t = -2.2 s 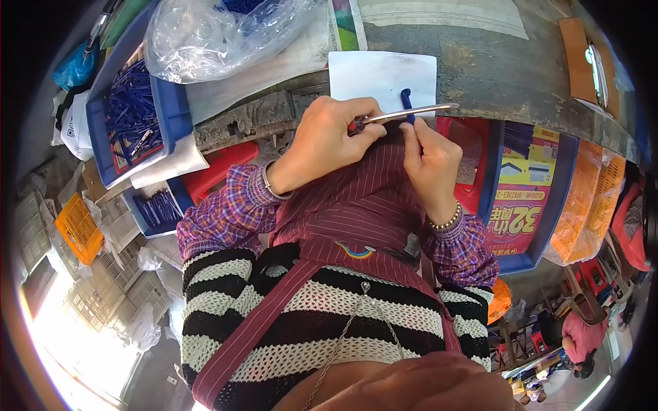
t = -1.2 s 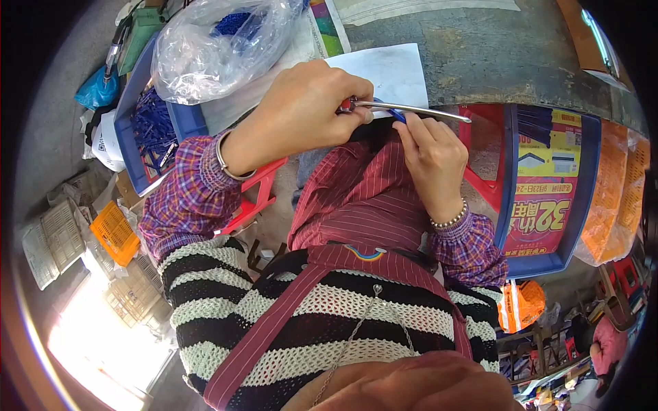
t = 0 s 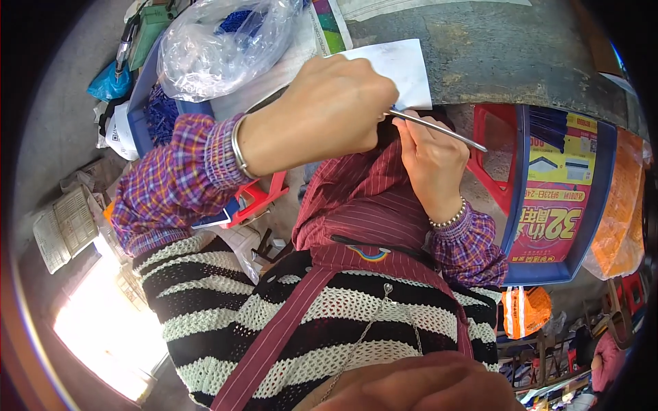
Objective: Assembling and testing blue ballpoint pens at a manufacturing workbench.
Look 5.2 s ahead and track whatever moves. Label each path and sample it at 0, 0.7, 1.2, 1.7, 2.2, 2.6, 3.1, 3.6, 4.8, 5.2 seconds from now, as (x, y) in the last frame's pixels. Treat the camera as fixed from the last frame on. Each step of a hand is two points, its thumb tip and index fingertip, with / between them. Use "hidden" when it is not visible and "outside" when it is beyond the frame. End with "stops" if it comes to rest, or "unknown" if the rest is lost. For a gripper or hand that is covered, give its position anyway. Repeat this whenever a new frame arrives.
red-handled screwdriver: (422, 123) (397, 96) (349, 74) (341, 79) hidden hidden outside (415, 92) (344, 49) (324, 49)
blue plastic pen: (397, 110) (401, 106) (444, 122) (416, 79) (424, 82) (421, 87) (452, 69) (448, 115) (406, 133) (399, 137)
slim silver metal tool: hidden hidden (365, 90) (346, 95) hidden hidden hidden hidden hidden hidden
left hand: (371, 110)/(369, 103) (377, 107)/(375, 98) (351, 105)/(355, 97) (335, 109)/(340, 97) unknown
right hand: (401, 126)/(409, 120) (404, 117)/(416, 124) (434, 132)/(440, 124) (420, 88)/(422, 80) (431, 97)/(436, 89) (430, 104)/(435, 97) (439, 92)/(434, 97) (426, 128)/(428, 114) (409, 133)/(399, 126) (397, 143)/(390, 134)

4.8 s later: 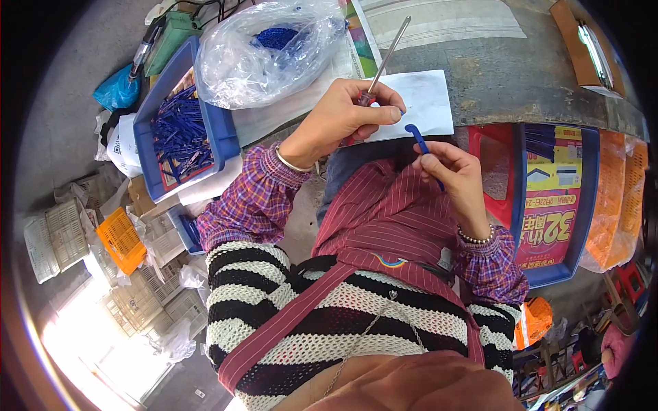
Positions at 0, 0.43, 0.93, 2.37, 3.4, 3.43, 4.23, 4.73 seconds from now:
red-handled screwdriver: (378, 74) (367, 72) (293, 21) (376, 81) (411, 127) (411, 127) (284, 207) (347, 100)
blue plastic pen: (426, 152) (418, 157) (412, 156) (399, 140) (403, 161) (402, 162) (406, 174) (398, 149)
left hand: (399, 119)/(398, 111) (371, 116)/(373, 108) (278, 41)/(278, 31) (385, 119)/(385, 110) (384, 127)/(390, 120) (384, 128)/(390, 120) (374, 145)/(366, 166) (387, 112)/(385, 110)
right hand: (429, 151)/(419, 146) (417, 161)/(410, 154) (413, 165)/(406, 157) (398, 145)/(390, 145) stops

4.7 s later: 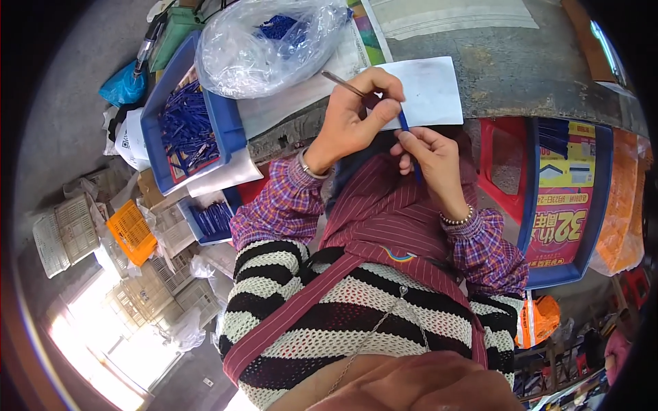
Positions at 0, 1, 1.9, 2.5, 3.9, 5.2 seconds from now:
red-handled screwdriver: (355, 90) (340, 94) (351, 112) hidden hidden (452, 123)
blue plastic pen: (408, 141) (417, 158) (414, 118) (396, 144) (410, 158) (461, 127)
left hand: (396, 103)/(394, 101) (392, 119)/(394, 106) (326, 135)/(333, 116) outside outside (414, 112)/(422, 105)
right hand: (404, 135)/(397, 138) (407, 133)/(398, 134) (424, 127)/(408, 130) (405, 156)/(388, 146) (408, 155)/(392, 149) (467, 127)/(451, 109)

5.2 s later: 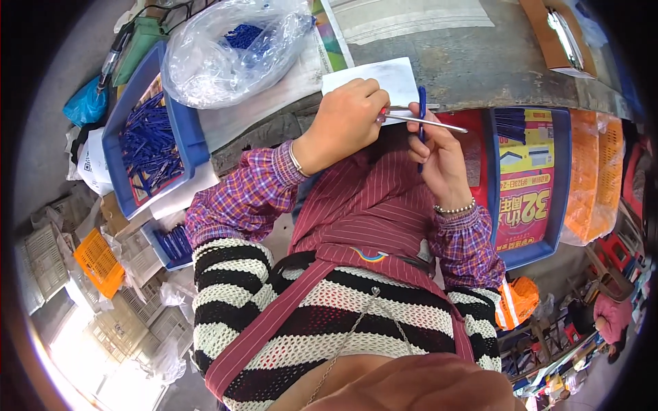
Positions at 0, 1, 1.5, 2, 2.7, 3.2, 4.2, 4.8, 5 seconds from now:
red-handled screwdriver: (413, 120) (405, 124) (360, 64) (369, 67) (409, 114) (398, 103) (418, 192) (423, 174) (406, 96)
blue plastic pen: (422, 123) (440, 143) (430, 127) (411, 150) (409, 155) (410, 155) (408, 149) (411, 139) (416, 143)
slim silver metal tool: (403, 108) (408, 110) (391, 82) (392, 89) (383, 125) (378, 118) (389, 190) (391, 176) (382, 113)
left hand: (376, 113)/(383, 106) (380, 109)/(387, 103) (385, 103)/(390, 90) (403, 124)/(401, 103) (400, 141)/(401, 125) (396, 137)/(396, 126) (397, 162)/(409, 153) (402, 157)/(409, 148) (393, 136)/(392, 124)
right hand: (427, 123)/(411, 108) (449, 126)/(429, 131) (431, 136)/(416, 130) (418, 142)/(397, 136) (417, 145)/(410, 151) (419, 143)/(405, 146) (414, 149)/(401, 145) (417, 141)/(406, 144) (421, 143)/(403, 140)

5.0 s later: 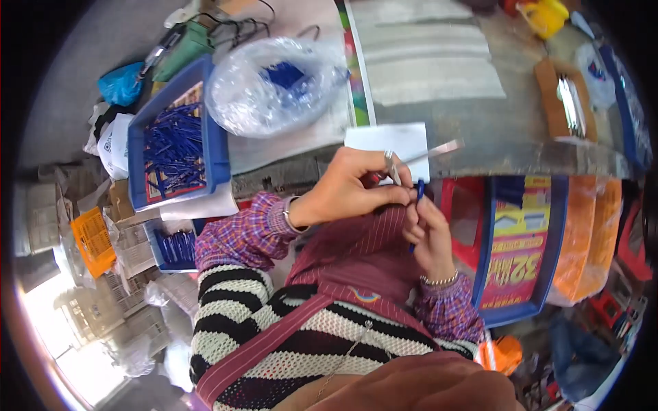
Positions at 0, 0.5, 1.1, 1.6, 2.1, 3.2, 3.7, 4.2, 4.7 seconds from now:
red-handled screwdriver: (416, 158) outside outside outside (362, 109) (347, 114) (335, 181) (360, 173) (339, 142)
blue plastic pen: (418, 200) (390, 186) (380, 192) (378, 195) (383, 192) (380, 180) (383, 185) stops
slim silver metal tool: (394, 171) (377, 24) outside hidden hidden hidden hidden hidden hidden
left hand: (399, 193)/(400, 182) outside outside (392, 29)/(401, 30) (374, 138)/(381, 128) (366, 143)/(374, 134) (375, 182)/(381, 180) (373, 180)/(387, 175) (375, 166)/(379, 158)
right hand: (423, 201)/(407, 195) (392, 196)/(378, 193) (380, 202)/(366, 197) (379, 204)/(367, 196) (382, 201)/(372, 186) (379, 187)/(369, 187) stops

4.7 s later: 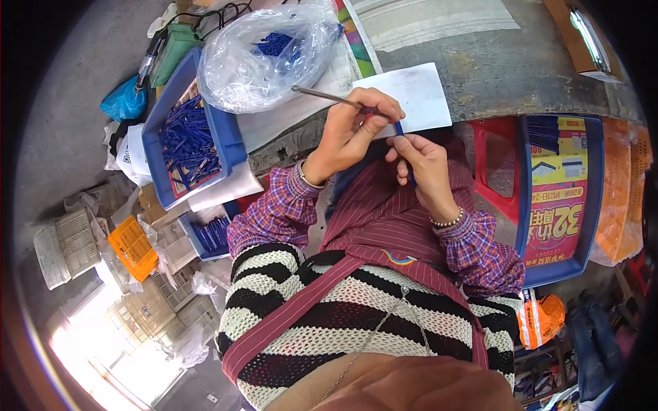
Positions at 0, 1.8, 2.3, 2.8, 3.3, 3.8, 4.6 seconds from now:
red-handled screwdriver: (341, 101) (349, 134) (296, 98) (366, 129) (364, 110) (330, 92) (362, 118)
blue plastic pen: (403, 144) (401, 128) (398, 129) (398, 128) (397, 128) (397, 127) (403, 149)
left hand: (386, 119)/(388, 110) (316, 153)/(343, 131) (314, 124)/(319, 113) (392, 137)/(397, 133) (390, 124)/(393, 117) (322, 82)/(343, 106) (361, 111)/(373, 133)
right hand: (397, 139)/(389, 144) (404, 140)/(392, 146) (398, 140)/(390, 143) (397, 137)/(389, 144) (397, 138)/(391, 145) (399, 138)/(390, 142) (398, 170)/(390, 159)

